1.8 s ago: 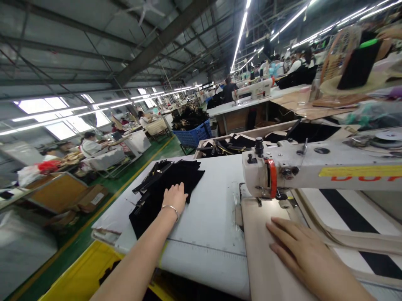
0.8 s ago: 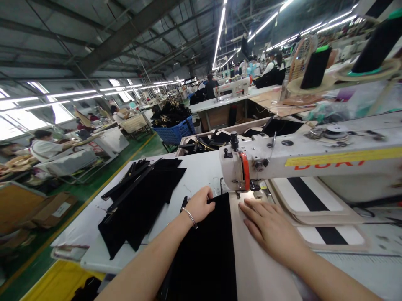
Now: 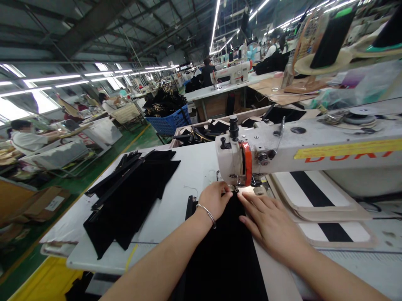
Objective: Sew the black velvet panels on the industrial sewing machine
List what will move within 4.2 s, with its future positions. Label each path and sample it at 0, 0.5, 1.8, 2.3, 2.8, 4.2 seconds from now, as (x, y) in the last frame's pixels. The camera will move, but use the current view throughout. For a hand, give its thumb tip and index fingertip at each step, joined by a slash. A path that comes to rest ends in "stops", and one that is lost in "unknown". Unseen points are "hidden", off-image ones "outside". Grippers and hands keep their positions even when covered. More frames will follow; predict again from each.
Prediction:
black velvet panel with zipper: (223, 251) (221, 252) (219, 238) (218, 244) (212, 216) (209, 166)
beige rounded panel: (269, 255) (267, 254) (261, 234) (263, 240) (257, 219) (247, 190)
left hand: (230, 193)/(229, 193) (230, 196)/(232, 195) outside/(256, 282) outside/(257, 298) (242, 270)/(250, 256) (231, 194)/(237, 195)
right hand: (243, 219)/(238, 196) (244, 221)/(238, 200) (268, 298)/(258, 263) unknown

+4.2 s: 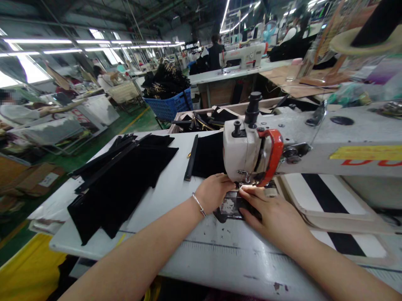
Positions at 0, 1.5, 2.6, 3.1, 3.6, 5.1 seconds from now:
black velvet panel with zipper: (210, 157) (234, 111) hidden hidden hidden hidden
black velvet panel with zipper: (126, 186) (126, 186) (126, 186) (126, 186) (126, 186) (209, 257)
beige rounded panel: (323, 194) (322, 200) (277, 268) (254, 256) (250, 254) (260, 260)
right hand: (246, 209)/(241, 192) (307, 213)/(307, 193) unknown

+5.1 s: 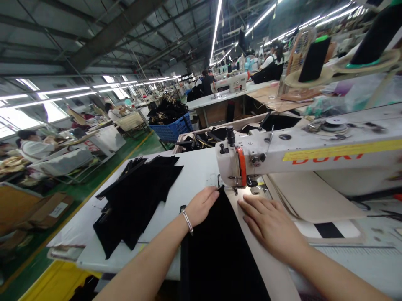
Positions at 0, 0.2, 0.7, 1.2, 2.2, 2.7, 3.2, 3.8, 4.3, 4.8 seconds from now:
black velvet panel with zipper: (217, 251) (223, 254) (224, 250) (223, 246) (221, 242) (220, 234) (216, 205) (215, 185) (211, 172) (212, 169)
beige rounded panel: (258, 249) (264, 254) (266, 253) (266, 252) (263, 241) (261, 233) (255, 213) (251, 200) (247, 193) (248, 193)
left hand: (218, 193)/(222, 196) (230, 203)/(231, 199) (232, 196)/(232, 195) (234, 210)/(239, 202) outside/(260, 300) (243, 248)/(252, 229) (242, 264)/(252, 259) (236, 220)/(244, 219) (232, 200)/(238, 199) (231, 196)/(237, 197)

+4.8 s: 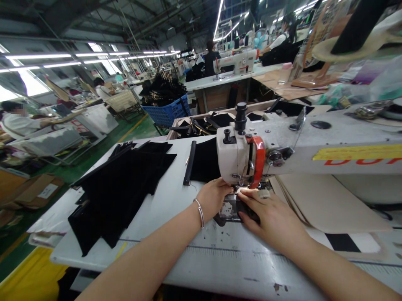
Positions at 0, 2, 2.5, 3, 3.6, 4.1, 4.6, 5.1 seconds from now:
black velvet panel with zipper: (209, 161) (210, 120) stops
black velvet panel with zipper: (126, 192) (126, 192) (126, 192) (126, 192) (130, 184) (187, 254) (191, 267) (212, 260)
beige rounded panel: (336, 203) (265, 269) (253, 260) (246, 258) (242, 255) (250, 264) (254, 269) (267, 273)
left hand: (229, 193)/(236, 193) (237, 221)/(241, 210) (239, 213)/(242, 200) (215, 199)/(222, 191) (125, 192)/(136, 175) (193, 202)/(196, 191) (206, 208)/(203, 207) (227, 197)/(231, 195)

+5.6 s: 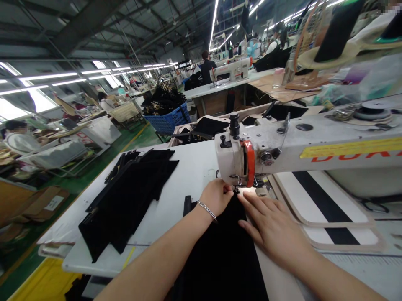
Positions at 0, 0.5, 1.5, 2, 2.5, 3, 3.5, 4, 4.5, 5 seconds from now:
black velvet panel with zipper: (221, 253) (223, 249) (220, 254) (217, 244) (213, 207) (212, 188) (211, 173) (209, 167) stops
beige rounded panel: (269, 258) (268, 257) (268, 247) (265, 238) (259, 216) (255, 204) (251, 195) (249, 193) stops
left hand: (231, 191)/(233, 192) (235, 210)/(241, 202) outside (245, 256)/(253, 232) (243, 271)/(255, 262) (237, 232)/(248, 230) (236, 207)/(242, 205) (232, 197)/(238, 195) stops

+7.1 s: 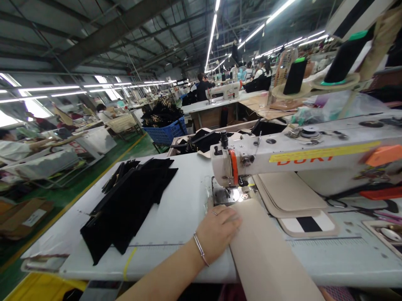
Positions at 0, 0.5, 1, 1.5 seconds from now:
black velvet panel with zipper: (132, 204) (132, 204) (132, 204) (139, 196)
beige rounded panel: (264, 255) (244, 244) (241, 239) (236, 235)
left hand: (237, 230)/(244, 221) (232, 215)/(237, 205) (227, 213)/(231, 202) (149, 200)/(150, 189)

